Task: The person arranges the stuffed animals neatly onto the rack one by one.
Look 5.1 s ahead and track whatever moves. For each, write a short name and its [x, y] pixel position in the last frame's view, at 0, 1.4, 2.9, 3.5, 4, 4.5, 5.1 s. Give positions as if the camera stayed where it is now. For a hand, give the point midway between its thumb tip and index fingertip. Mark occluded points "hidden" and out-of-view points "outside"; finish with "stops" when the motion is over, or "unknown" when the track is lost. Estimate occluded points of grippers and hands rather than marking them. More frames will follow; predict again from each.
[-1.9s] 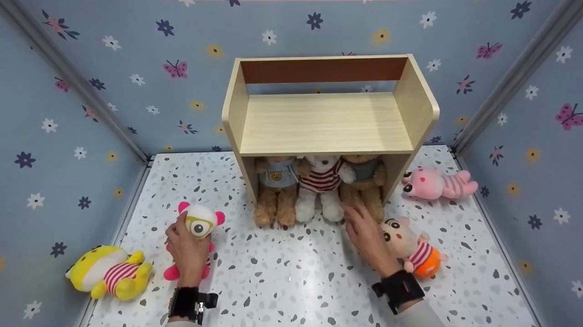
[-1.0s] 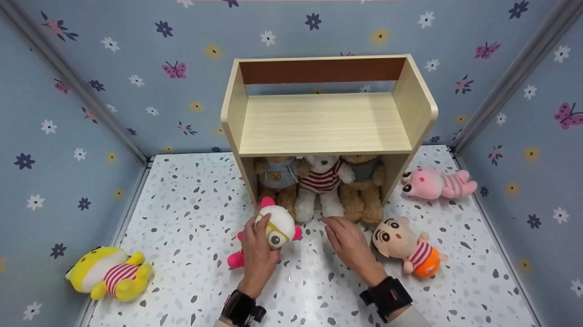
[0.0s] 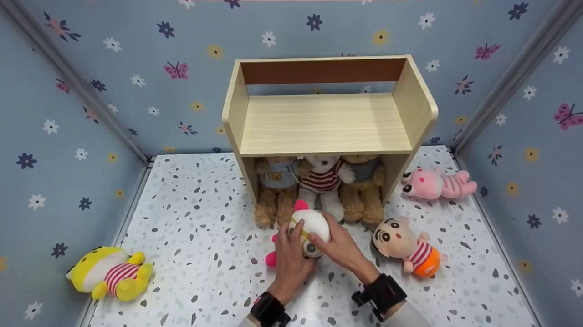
white and pink panda plush with glasses: [304, 237] [322, 218] [374, 118] [377, 87] [383, 76] stops
left hand: [305, 232] [310, 220] [304, 209] [296, 214] [292, 216] [295, 218] [290, 219]
right hand: [308, 218] [336, 203] [380, 130] [383, 100] [390, 87] [347, 113] [354, 113]

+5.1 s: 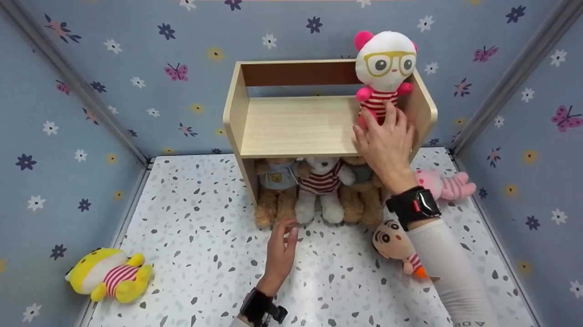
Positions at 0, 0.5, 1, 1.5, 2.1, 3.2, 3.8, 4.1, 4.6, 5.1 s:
yellow frog plush: [108, 275] [108, 275] [108, 275] [108, 275] [108, 275] [108, 275] [106, 278] [109, 276] [173, 236] [220, 226]
left hand: [290, 220] [264, 219] [233, 223] [207, 225] [164, 215] [101, 250] [92, 270] [98, 268] [159, 232] [208, 224]
right hand: [354, 115] [370, 141] [401, 183] [408, 204] [400, 217] [396, 220] [396, 221] [397, 222] [398, 222] [387, 221]

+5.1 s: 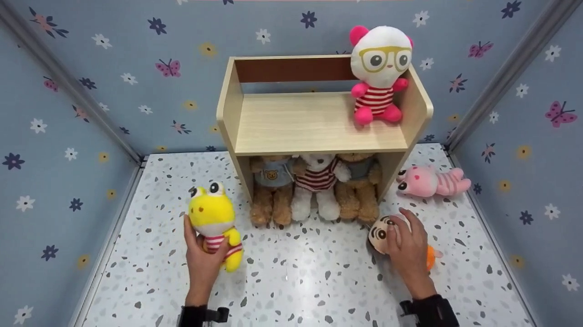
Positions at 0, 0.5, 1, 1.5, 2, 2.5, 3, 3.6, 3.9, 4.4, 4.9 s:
yellow frog plush: [215, 225] [288, 226] [318, 219] [322, 213] [315, 180] [317, 153] [323, 111] [314, 90] [317, 85] [322, 78] [329, 75]
left hand: [202, 222] [275, 221] [304, 217] [306, 212] [303, 183] [305, 159] [308, 121] [300, 98] [301, 91] [305, 86] [310, 84]
right hand: [383, 218] [334, 219] [321, 214] [327, 206] [355, 159] [354, 113] stops

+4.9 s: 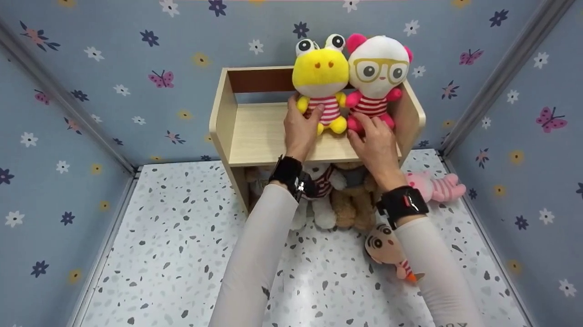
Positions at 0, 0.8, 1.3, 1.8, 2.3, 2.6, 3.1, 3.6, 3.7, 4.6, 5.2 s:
boy doll with orange shorts: [391, 251] [391, 251] [391, 251] [391, 251] [391, 251] [391, 251] [391, 251] [392, 253] [393, 253] [364, 241] [338, 236]
left hand: [303, 94] [303, 103] [296, 101] [295, 115] [284, 161] [264, 175] [249, 194] [251, 206] [252, 206] [334, 235] [330, 222]
right hand: [345, 119] [345, 117] [353, 122] [386, 172] [396, 208] [392, 219] [391, 224] [387, 232] [388, 232] [373, 211] [351, 210]

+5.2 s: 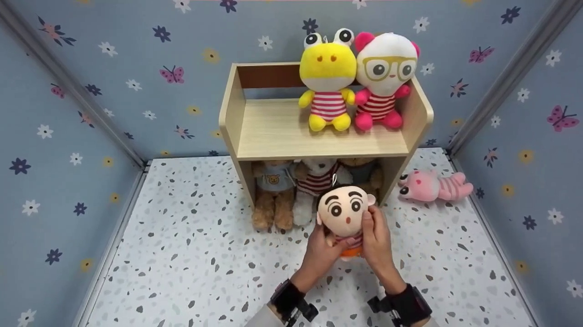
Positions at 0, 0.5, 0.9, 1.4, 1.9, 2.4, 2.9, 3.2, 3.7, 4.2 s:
boy doll with orange shorts: [346, 220] [325, 207] [317, 202] [315, 199] [308, 162] [277, 109] [266, 91] [272, 86] [276, 84] [271, 85]
left hand: [336, 217] [317, 208] [307, 203] [305, 201] [299, 167] [268, 115] [253, 96] [260, 91] [264, 90] [261, 97]
right hand: [357, 205] [360, 188] [346, 139] [329, 121] [334, 121] [332, 122] [332, 122] [331, 122] [333, 117] [333, 117]

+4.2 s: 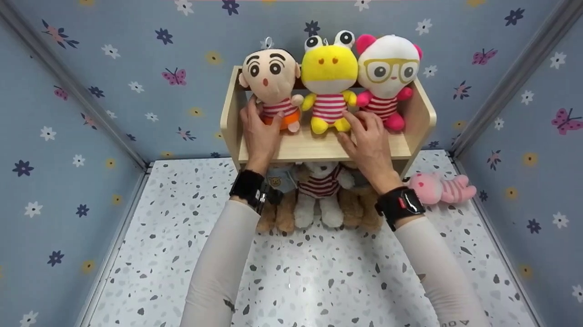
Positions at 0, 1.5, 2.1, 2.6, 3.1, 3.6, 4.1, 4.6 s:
pink frog plush: [439, 189] [439, 189] [439, 189] [434, 188] [432, 190] [437, 202] [434, 205] [419, 211]
left hand: [262, 99] [258, 99] [257, 100] [269, 100] [257, 99] [254, 114] [253, 163] [280, 190]
right hand: [334, 119] [359, 135] [449, 161] [424, 184] [417, 187] [434, 200] [439, 203] [427, 209]

